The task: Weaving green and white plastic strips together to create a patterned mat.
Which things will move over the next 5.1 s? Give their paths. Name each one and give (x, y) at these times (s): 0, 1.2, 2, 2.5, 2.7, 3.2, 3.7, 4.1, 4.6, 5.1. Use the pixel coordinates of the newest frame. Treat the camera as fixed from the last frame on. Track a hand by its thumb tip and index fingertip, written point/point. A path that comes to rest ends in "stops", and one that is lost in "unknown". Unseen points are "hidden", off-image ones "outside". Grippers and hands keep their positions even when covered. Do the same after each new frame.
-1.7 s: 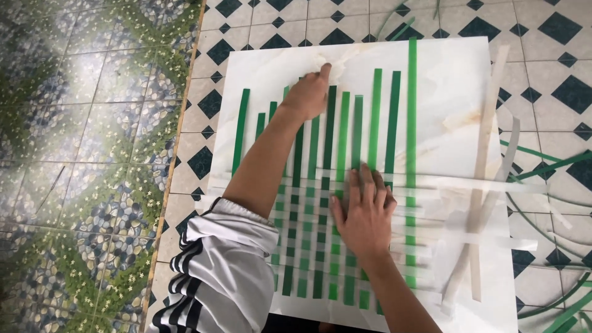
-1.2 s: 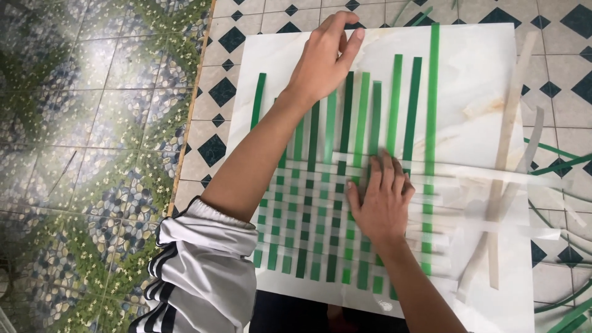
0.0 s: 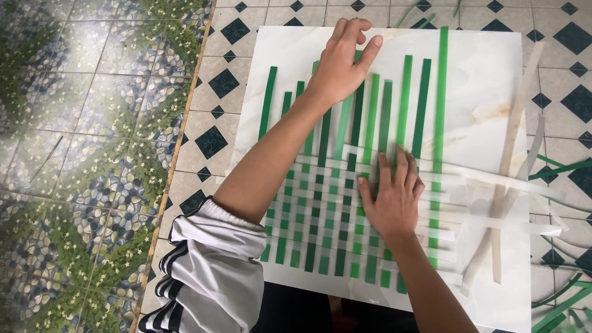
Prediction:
medium green plastic strip: (338, 157) (335, 169) stops
left hand: (376, 39)/(371, 29) (319, 162)/(328, 134) (319, 164)/(325, 143) (322, 164)/(324, 152) (321, 164)/(324, 153) (320, 164)/(323, 147) (319, 165)/(323, 152) stops
right hand: (361, 179)/(381, 155) (359, 180)/(377, 155) (359, 180)/(381, 156) (360, 180)/(383, 156) (360, 180)/(378, 156) (359, 180)/(373, 156) (359, 180)/(375, 155) (359, 180)/(378, 155) (359, 181)/(369, 157) (359, 180)/(371, 153)

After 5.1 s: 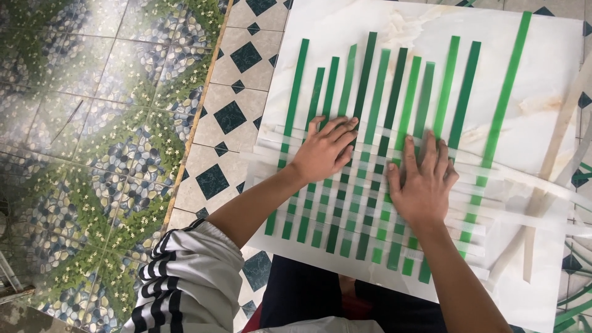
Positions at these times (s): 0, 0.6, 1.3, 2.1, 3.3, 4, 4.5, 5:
left hand: (351, 146)/(357, 135) (351, 146)/(356, 135) (355, 139)/(366, 120) (358, 137)/(395, 91) (363, 112)/(366, 84) (377, 167)/(384, 137) (376, 168)/(375, 133) (388, 175)/(379, 139)
right hand: (391, 165)/(405, 138) (391, 164)/(413, 140) (390, 165)/(416, 141) (392, 165)/(416, 141) (392, 163)/(407, 140) (389, 163)/(423, 139) (390, 163)/(417, 139) (432, 158)/(458, 141)

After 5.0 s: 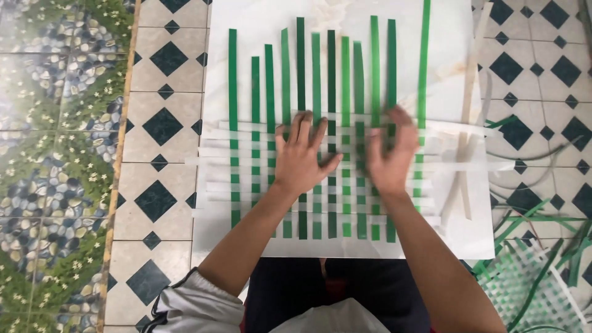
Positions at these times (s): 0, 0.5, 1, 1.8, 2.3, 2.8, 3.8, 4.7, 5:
long bright green plastic strip: (422, 102) (422, 102) (422, 102) (422, 102) (410, 122) (421, 123) (564, 213) (434, 116) (434, 116)
right hand: (375, 131)/(394, 111) (430, 143)/(442, 136) (435, 136)/(440, 130) (448, 188)/(449, 189) (410, 194)/(427, 196) (429, 190)/(438, 196) (558, 226)/(552, 229) (440, 189)/(442, 186) (336, 124)/(333, 109)

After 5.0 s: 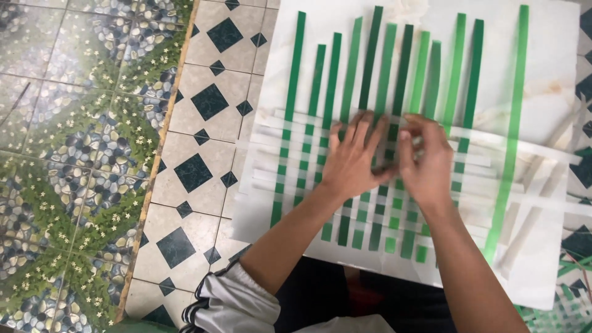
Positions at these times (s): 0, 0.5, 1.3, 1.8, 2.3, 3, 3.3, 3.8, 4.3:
left hand: (395, 169)/(385, 119) (328, 127)/(320, 87) (334, 121)/(323, 94) (325, 134)/(331, 100) (332, 130)/(328, 86) (332, 136)/(326, 95) (331, 136)/(327, 97) stops
right hand: (406, 134)/(407, 117) (356, 133)/(358, 111) (351, 137)/(360, 108) (351, 137)/(356, 114) (348, 137)/(359, 111) (348, 140)/(352, 112) (348, 140)/(350, 114) (347, 139)/(348, 112) (348, 138)/(356, 112)

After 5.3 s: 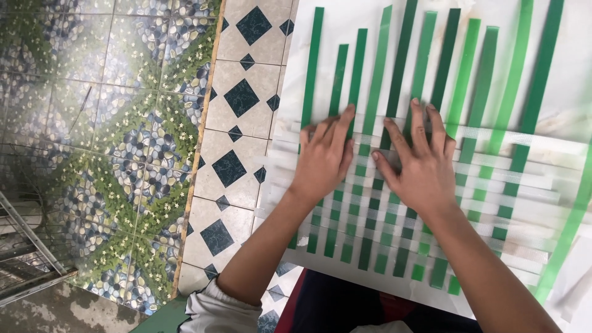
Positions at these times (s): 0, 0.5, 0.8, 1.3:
left hand: (349, 140)/(352, 103) (352, 136)/(371, 62) (352, 136)/(381, 59) (353, 135)/(384, 62)

